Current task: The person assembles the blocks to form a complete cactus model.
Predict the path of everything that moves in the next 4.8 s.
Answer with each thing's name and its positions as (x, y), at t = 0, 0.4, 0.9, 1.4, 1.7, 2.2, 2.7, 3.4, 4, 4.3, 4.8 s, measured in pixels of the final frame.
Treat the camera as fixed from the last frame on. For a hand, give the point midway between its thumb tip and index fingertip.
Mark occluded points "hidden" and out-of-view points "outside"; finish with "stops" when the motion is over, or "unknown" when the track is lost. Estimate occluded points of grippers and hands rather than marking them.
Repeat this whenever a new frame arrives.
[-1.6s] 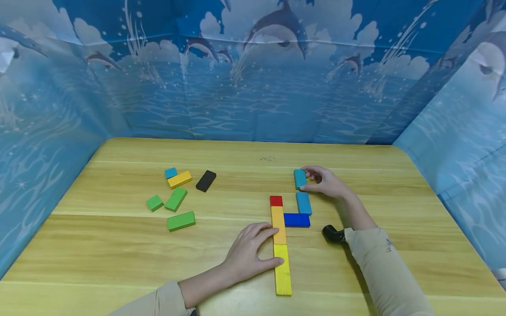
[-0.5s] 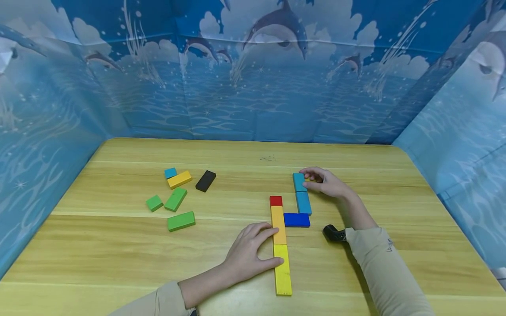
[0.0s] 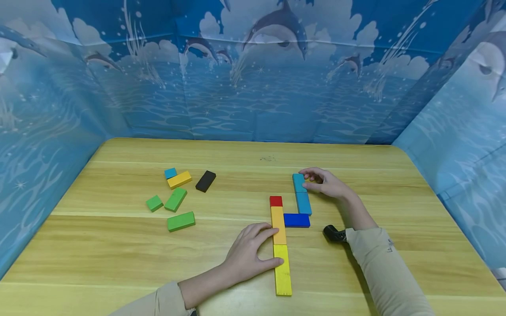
black rectangular block: (206, 181) (206, 181) (206, 181) (206, 181) (206, 181) (206, 181) (206, 181) (206, 181) (207, 182) (211, 179) (240, 177)
right hand: (309, 179) (310, 177) (311, 186) (311, 191) stops

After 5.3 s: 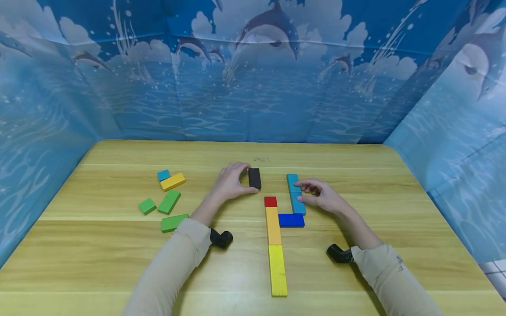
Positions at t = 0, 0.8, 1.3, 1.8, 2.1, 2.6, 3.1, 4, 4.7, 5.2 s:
black rectangular block: (255, 178) (265, 180) (267, 181) (269, 186) stops
left hand: (262, 178) (272, 180) (271, 177) (274, 182) (274, 183) (274, 183) (271, 179) (198, 177) (176, 181) (178, 181)

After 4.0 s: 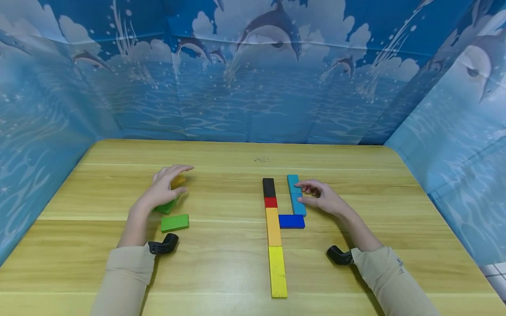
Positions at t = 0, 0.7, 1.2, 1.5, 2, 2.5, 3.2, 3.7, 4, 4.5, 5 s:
short golden yellow rectangular block: (177, 182) (177, 182) (177, 182) (172, 181) (174, 182) (178, 181) (185, 182) (188, 182) (189, 182) (188, 182) (203, 172)
green rectangular block: (166, 206) (166, 206) (166, 206) (166, 206) (166, 206) (172, 204) (175, 205) stops
left hand: (198, 178) (176, 182) (179, 182) (174, 182) (180, 182) (187, 182) (191, 185) (194, 182) (195, 183) (196, 181) (210, 173)

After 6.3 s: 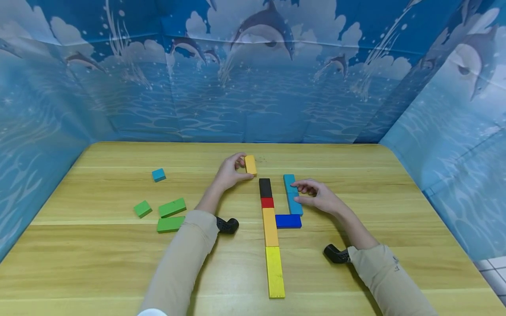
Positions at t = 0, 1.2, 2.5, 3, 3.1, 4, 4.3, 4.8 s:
short golden yellow rectangular block: (251, 165) (260, 167) (264, 170) stops
left hand: (259, 165) (266, 162) (269, 166) (269, 166) (268, 165) (218, 158) (190, 160) (167, 171)

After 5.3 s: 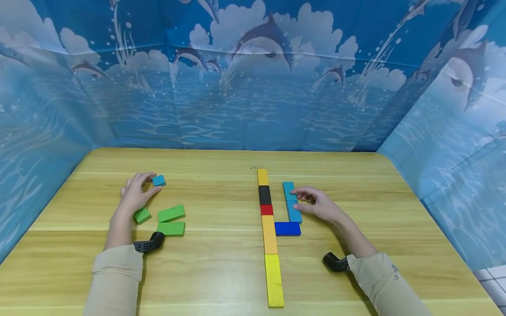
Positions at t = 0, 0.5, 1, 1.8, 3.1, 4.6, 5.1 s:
small light blue square block: (159, 181) (158, 180) (168, 173) (223, 168) (254, 163) (260, 165) (261, 164)
left hand: (166, 180) (165, 181) (175, 173) (230, 168) (261, 163) (268, 166) (269, 167)

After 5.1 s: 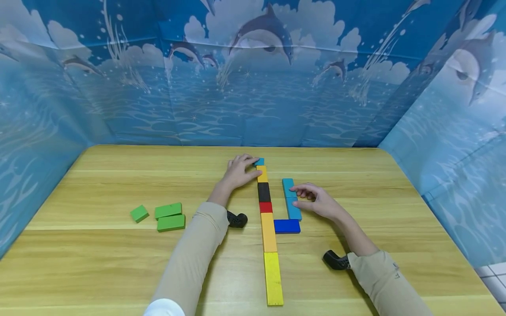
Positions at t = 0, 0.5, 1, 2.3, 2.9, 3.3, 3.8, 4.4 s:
left hand: (268, 164) (269, 165) (269, 166) (262, 160) (238, 179) (207, 198) (179, 217) (171, 226)

